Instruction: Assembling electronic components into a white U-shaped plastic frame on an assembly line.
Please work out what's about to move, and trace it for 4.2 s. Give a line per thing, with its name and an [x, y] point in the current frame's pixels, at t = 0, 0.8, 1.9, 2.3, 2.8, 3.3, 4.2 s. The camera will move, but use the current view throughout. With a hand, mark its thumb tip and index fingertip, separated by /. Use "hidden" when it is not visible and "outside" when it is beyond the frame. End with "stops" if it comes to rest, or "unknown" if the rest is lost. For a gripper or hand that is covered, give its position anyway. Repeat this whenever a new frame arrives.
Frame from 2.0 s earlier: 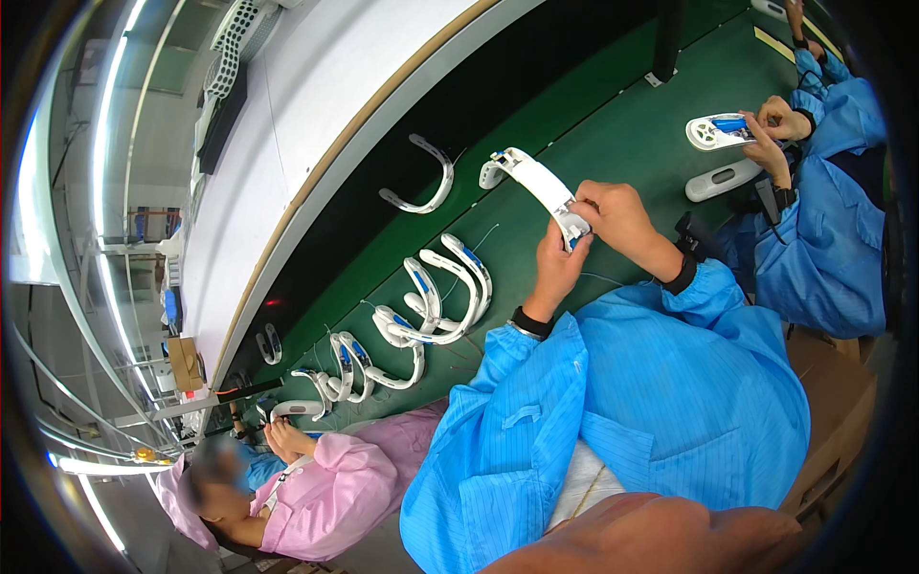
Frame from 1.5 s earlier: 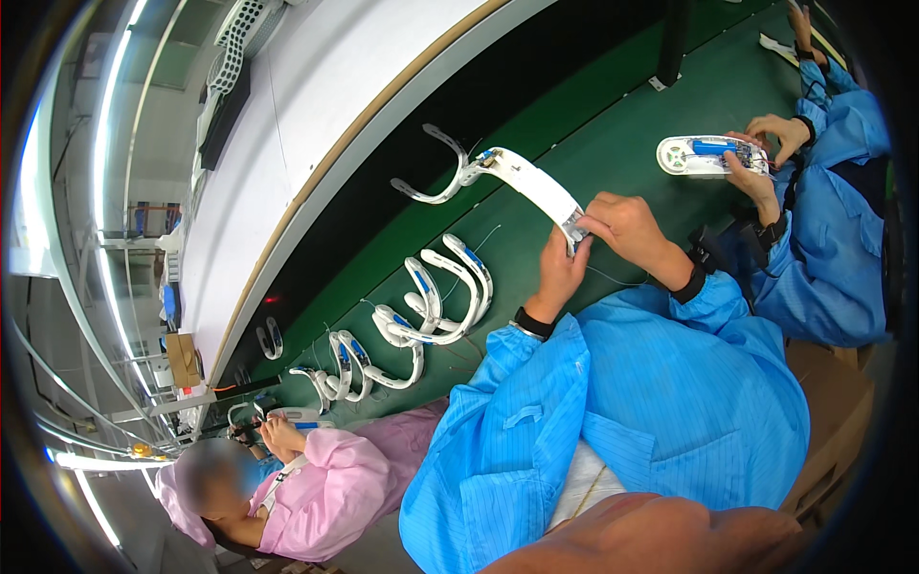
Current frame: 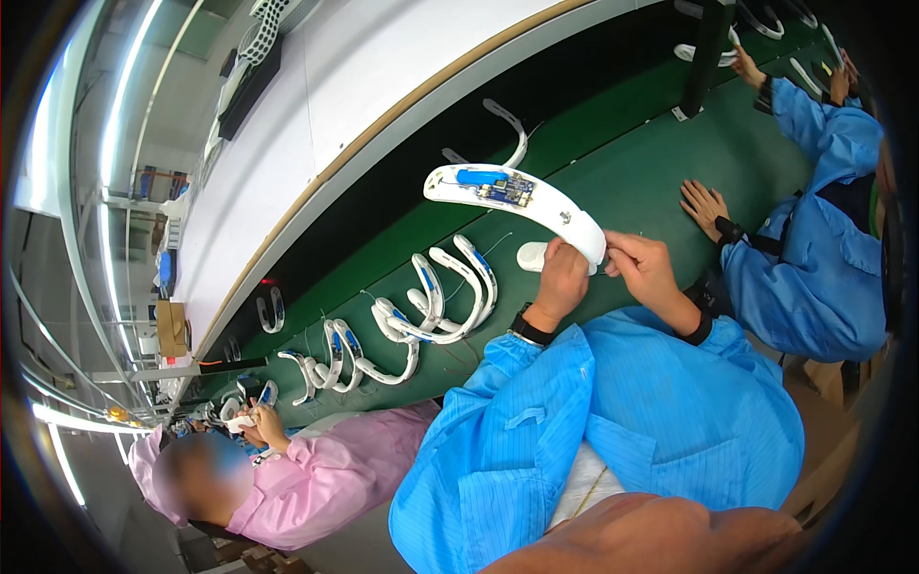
white U-shaped plastic frame with electronics: [569, 222] [580, 218] [579, 241] [584, 245] [571, 231] [577, 227] [553, 227]
left hand: [587, 262]/[595, 239] [610, 272]/[608, 249] [543, 224]/[577, 209] [569, 249]/[594, 219] [591, 233]/[588, 218] [599, 230]/[598, 220] [533, 204]/[534, 185]
right hand: [613, 252]/[603, 234] [614, 251]/[604, 254] [610, 258]/[613, 250] [615, 262]/[614, 227] [618, 231]/[623, 207] [586, 206]/[573, 175] [630, 215]/[627, 225]

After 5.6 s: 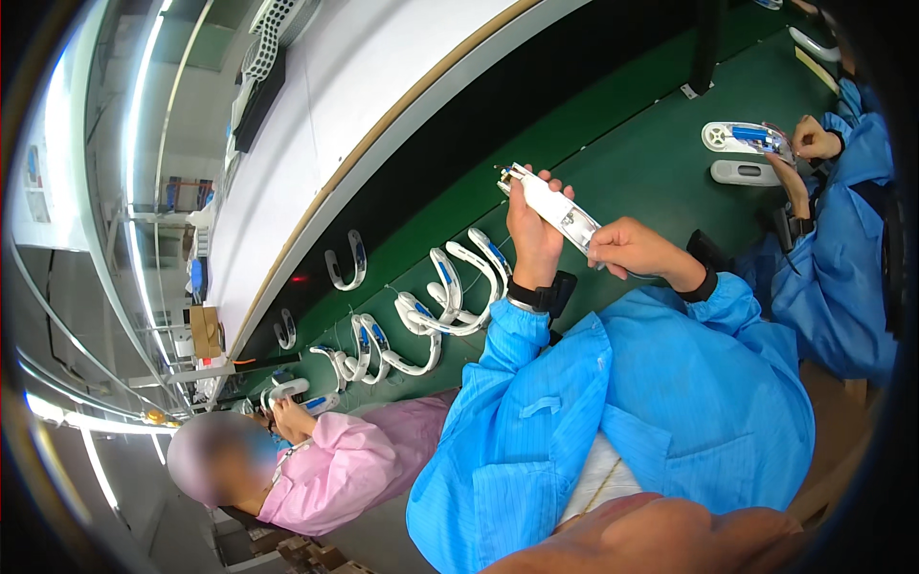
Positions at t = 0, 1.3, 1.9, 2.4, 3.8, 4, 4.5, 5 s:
white U-shaped plastic frame with electronics: [551, 205] [558, 216] [559, 221] [561, 219] [553, 147] [582, 90] [613, 91] [617, 53]
white U-shaped plastic frame with electronics: [349, 286] [349, 286] [349, 286] [349, 286] [349, 286] [349, 286] [407, 215] [420, 158]
left hand: [511, 179]/[531, 170] [544, 194]/[527, 179] [571, 205]/[539, 184] [575, 204]/[548, 185] [544, 158]/[544, 151] [507, 191]/[490, 176] [442, 229]/[429, 223] [433, 160]/[434, 159]
right hand: [593, 254]/[597, 268] [605, 259]/[610, 255] [596, 262]/[599, 255] [599, 259]/[602, 258] [571, 199]/[570, 173] [588, 120]/[587, 109] [618, 104]/[633, 96] [561, 171]/[559, 157]

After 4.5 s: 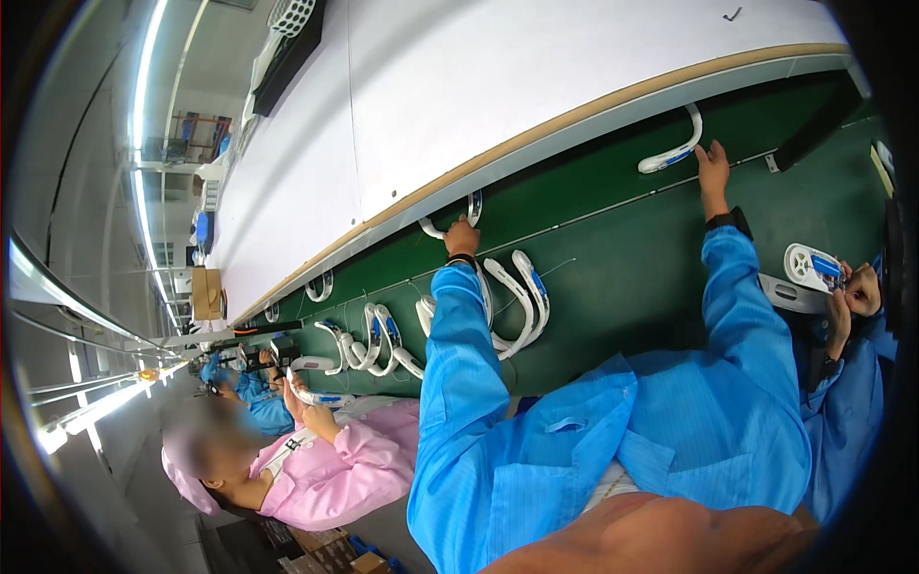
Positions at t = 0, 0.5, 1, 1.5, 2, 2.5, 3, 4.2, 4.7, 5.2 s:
white U-shaped plastic frame with electronics: [695, 129] [740, 124] [740, 124] [740, 124] [740, 124] [740, 124] [740, 124] [740, 124] hidden hidden
white U-shaped plastic frame with electronics: [454, 232] [507, 205] [642, 383] [605, 370] [650, 508] outside [680, 519] [690, 472] [688, 481] [695, 445]
left hand: [479, 231]/[465, 221] [490, 167]/[490, 165] [549, 198]/[571, 184] [559, 222]/[529, 188] [634, 273]/[616, 228] [680, 326]/[680, 275] [675, 328]/[674, 323] [667, 302]/[661, 283] [662, 300]/[651, 282] [618, 245]/[626, 251]
right hand: [697, 144]/[712, 139] [635, 222]/[634, 203] [658, 257]/[648, 239] [706, 294]/[706, 300] [733, 303]/[733, 305] [719, 317]/[720, 316] [710, 310]/[701, 281] [671, 308]/[670, 316] [680, 313]/[677, 320] [698, 336]/[697, 344]

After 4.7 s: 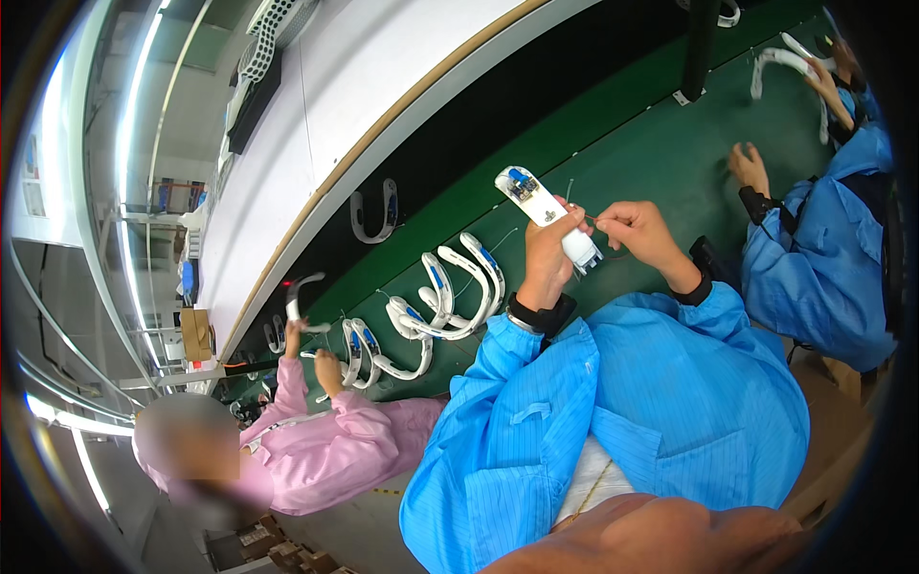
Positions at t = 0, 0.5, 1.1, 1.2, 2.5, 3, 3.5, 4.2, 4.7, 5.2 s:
white U-shaped plastic frame with electronics: [563, 230] [553, 212] [556, 213] [561, 212] [561, 211] [558, 212] [562, 220] stops
left hand: [577, 212]/[564, 201] [520, 173]/[530, 178] [539, 185]/[537, 185] [574, 201]/[555, 186] [523, 180]/[533, 185] [519, 183]/[530, 188] [530, 188]/[537, 191] [528, 194]/[534, 188] [540, 192]/[549, 191] [531, 191]/[541, 193]
right hand: [603, 223]/[603, 231] [623, 233]/[626, 241] [618, 209]/[623, 213] [619, 206]/[623, 206] [622, 225]/[628, 233] [617, 222]/[622, 229] [604, 233]/[605, 231] [615, 231]/[617, 223] [622, 240]/[621, 232] [624, 232]/[626, 224]

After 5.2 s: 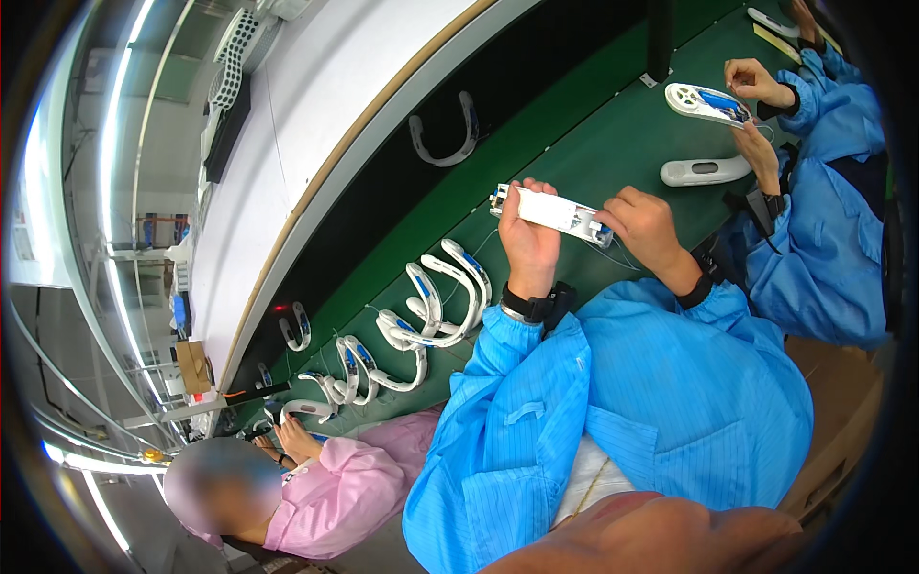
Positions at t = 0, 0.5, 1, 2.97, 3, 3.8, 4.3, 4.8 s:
white U-shaped plastic frame with electronics: [549, 210] [549, 209] [553, 209] [559, 224] [558, 225] [460, 212] [495, 206] [522, 209]
left hand: [510, 187]/[520, 188] [514, 186]/[523, 185] [521, 185]/[528, 182] [547, 186]/[554, 182] [544, 186]/[551, 182] [406, 199]/[418, 198] [443, 187]/[463, 184] [477, 176]/[495, 176]
right hand: [608, 218]/[609, 210] [604, 216]/[604, 211] [599, 216]/[596, 208] [559, 127]/[556, 129] [559, 129]/[557, 132] [597, 223]/[582, 227] [591, 219]/[598, 230] [573, 251]/[585, 262]

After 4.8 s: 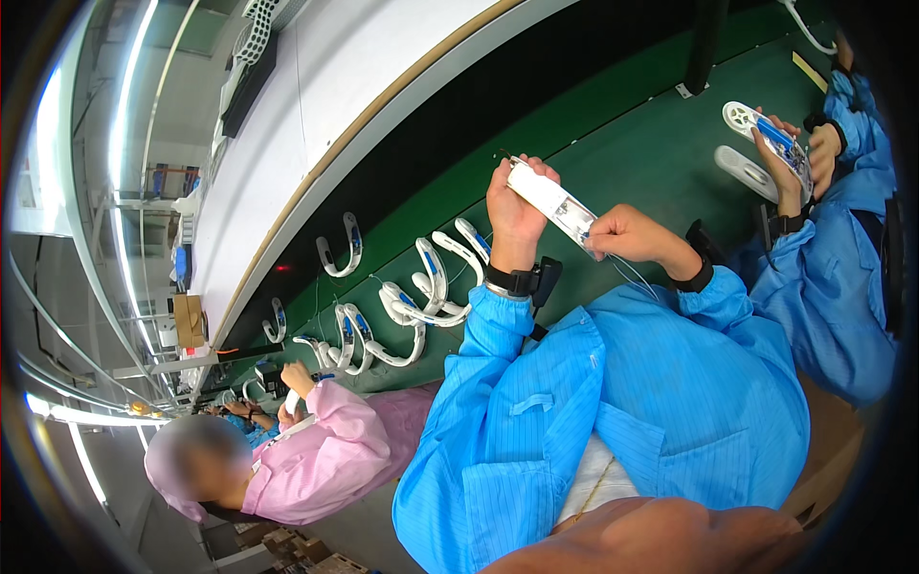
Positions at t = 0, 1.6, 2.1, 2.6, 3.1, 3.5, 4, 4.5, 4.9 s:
white U-shaped plastic frame with electronics: [546, 197] [556, 192] [567, 196] [571, 197] [583, 196] [584, 208] [595, 227] [551, 219] [541, 116]
left hand: [505, 158]/[524, 161] [521, 168]/[538, 161] [514, 190]/[553, 165] [536, 203]/[561, 169] [604, 209]/[590, 170] [604, 218]/[602, 188] [607, 205]/[607, 199] [514, 174]/[530, 182] [528, 170]/[533, 161]
right hand: [590, 245]/[600, 257] [592, 230]/[595, 232] [605, 237]/[602, 242] [596, 238]/[600, 207] [597, 206]/[572, 159] [591, 201]/[562, 179] [579, 140]/[570, 116] [588, 251]/[587, 184] [586, 181]/[586, 153]

